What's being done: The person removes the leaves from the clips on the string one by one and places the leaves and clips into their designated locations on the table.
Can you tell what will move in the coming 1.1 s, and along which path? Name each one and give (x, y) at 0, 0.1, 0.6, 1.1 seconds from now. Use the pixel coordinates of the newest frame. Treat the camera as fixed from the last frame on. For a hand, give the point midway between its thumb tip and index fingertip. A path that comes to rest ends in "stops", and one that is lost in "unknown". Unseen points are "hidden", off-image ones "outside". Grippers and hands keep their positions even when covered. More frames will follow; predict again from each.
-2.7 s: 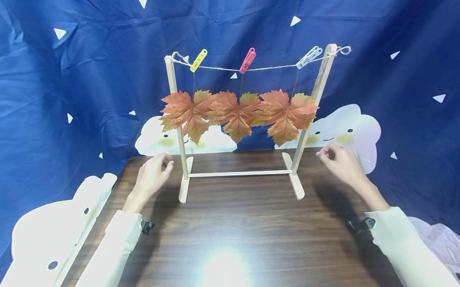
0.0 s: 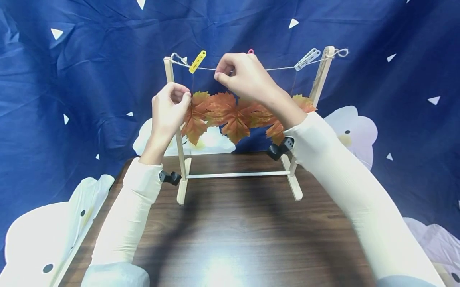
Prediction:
left hand: (193, 93) (193, 89) (195, 81) (199, 79)
right hand: (222, 76) (219, 70) (208, 51) (202, 54)

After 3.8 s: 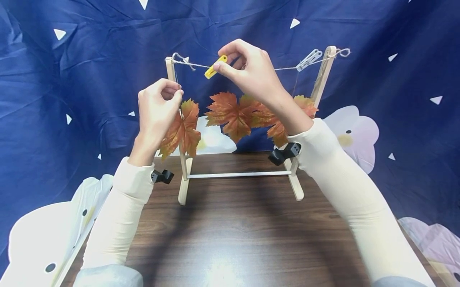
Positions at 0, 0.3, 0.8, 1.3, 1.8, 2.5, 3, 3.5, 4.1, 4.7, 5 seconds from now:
orange artificial maple leaf: (184, 129) (185, 133) (188, 141) (199, 147) (214, 151) (232, 152) (231, 162) (230, 170) (230, 182) (232, 193) (232, 196)
yellow clothespin: (215, 68) (223, 74) (237, 83) (256, 96) (277, 108) (295, 120) (300, 128) (306, 135) (312, 146) (316, 159) (316, 166)
left hand: (185, 89) (184, 92) (185, 98) (187, 109) (191, 118) (199, 139) (199, 152) (200, 161) (199, 175) (205, 186) (206, 188)
right hand: (222, 60) (230, 67) (244, 79) (262, 94) (280, 106) (297, 121) (303, 130) (310, 136) (317, 147) (321, 160) (320, 167)

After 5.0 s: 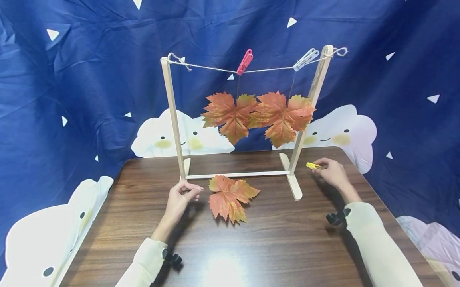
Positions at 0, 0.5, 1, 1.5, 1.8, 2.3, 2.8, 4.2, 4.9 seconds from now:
left hand: (204, 189) (203, 194) (206, 204) (206, 209) (206, 209) (206, 208) (205, 198) (221, 139) (237, 107)
right hand: (318, 167) (318, 171) (316, 170) (316, 170) (316, 170) (317, 168) (322, 155) (294, 110) (268, 89)

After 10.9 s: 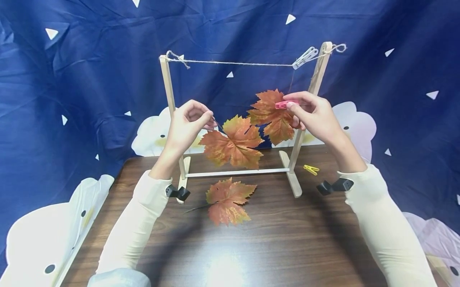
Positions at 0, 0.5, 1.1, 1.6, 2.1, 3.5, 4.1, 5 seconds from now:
orange artificial maple leaf: (232, 144) (232, 147) (229, 150) (228, 155) (226, 159) (226, 179) (227, 187) (227, 196)
red clothespin: (285, 104) (292, 111) (303, 119) (315, 126) (319, 133) (315, 162) (312, 172) (309, 175)
left hand: (217, 114) (211, 121) (203, 129) (201, 136) (197, 142) (195, 169) (197, 181) (201, 194)
right hand: (290, 102) (295, 113) (306, 121) (314, 127) (320, 135) (317, 164) (315, 174) (312, 176)

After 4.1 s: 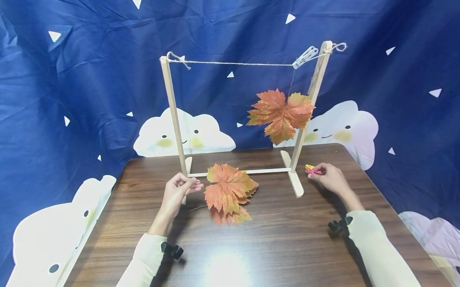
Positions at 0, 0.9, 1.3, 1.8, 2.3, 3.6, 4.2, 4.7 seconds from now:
orange artificial maple leaf: (228, 187) (229, 196) (230, 197) (230, 198) (229, 201) stops
left hand: (198, 181) (202, 194) (203, 200) (207, 205) (206, 205) (200, 175) (208, 158) (225, 140)
right hand: (316, 173) (314, 175) (312, 175) (310, 175) (310, 175) (316, 154) (313, 138) (312, 122)

